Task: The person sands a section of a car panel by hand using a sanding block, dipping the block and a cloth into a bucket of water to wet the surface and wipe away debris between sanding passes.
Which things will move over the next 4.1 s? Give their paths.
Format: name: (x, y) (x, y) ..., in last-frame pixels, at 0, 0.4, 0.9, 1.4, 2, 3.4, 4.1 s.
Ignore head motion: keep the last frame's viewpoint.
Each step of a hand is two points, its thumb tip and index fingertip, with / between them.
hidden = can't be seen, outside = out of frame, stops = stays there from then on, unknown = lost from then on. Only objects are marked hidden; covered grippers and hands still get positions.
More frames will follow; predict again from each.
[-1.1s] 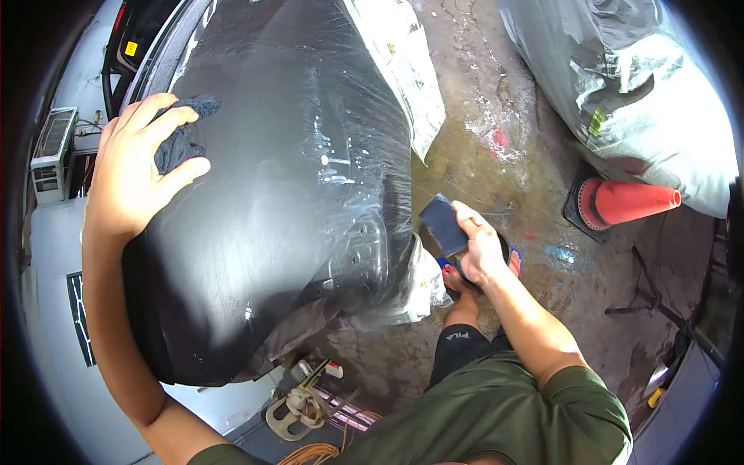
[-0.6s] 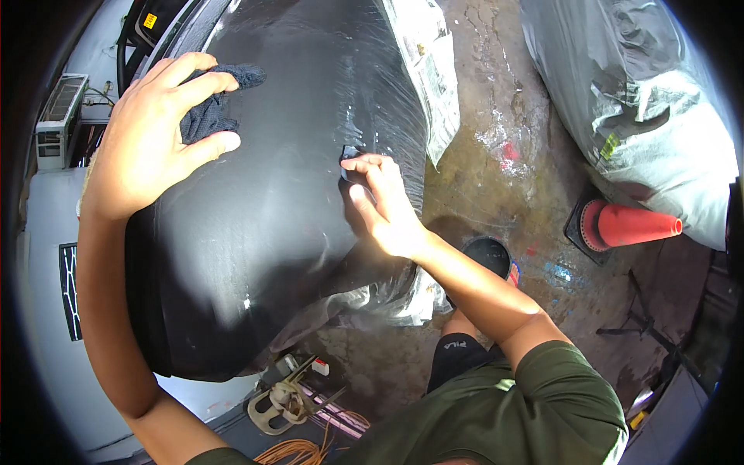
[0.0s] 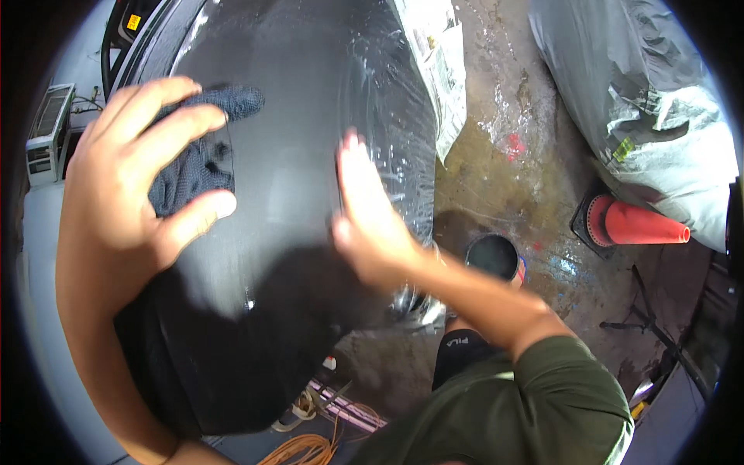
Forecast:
dark sanding block: (355, 177) (372, 218) (371, 169) (378, 57) (378, 179) (381, 212) (384, 184)
dark knitted cloth: (198, 155) (205, 150) (201, 157) (211, 145) (209, 148) (210, 157) (215, 148)
left hand: (205, 189)/(213, 109) (190, 193)/(204, 110) (186, 190)/(205, 107) (214, 187)/(210, 100) (204, 182)/(205, 99) (219, 194)/(210, 113) (253, 197)/(223, 113)
right hand: (344, 201)/(360, 131) (346, 236)/(359, 167) (354, 205)/(372, 140) (353, 104)/(375, 50) (367, 215)/(374, 151) (360, 223)/(372, 158) (376, 196)/(386, 138)

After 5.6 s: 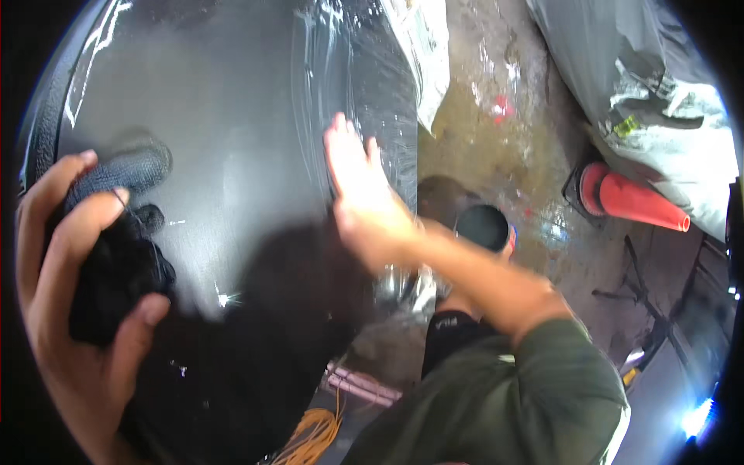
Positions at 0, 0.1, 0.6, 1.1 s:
dark sanding block: (342, 157) (350, 52) (354, 235) (336, 60)
left hand: (135, 294)/(97, 195) (137, 296)/(96, 188) (130, 307)/(92, 203) (149, 313)/(93, 216)
right hand: (324, 173)/(332, 100) (333, 89)/(344, 32) (325, 233)/(320, 160) (319, 94)/(331, 35)

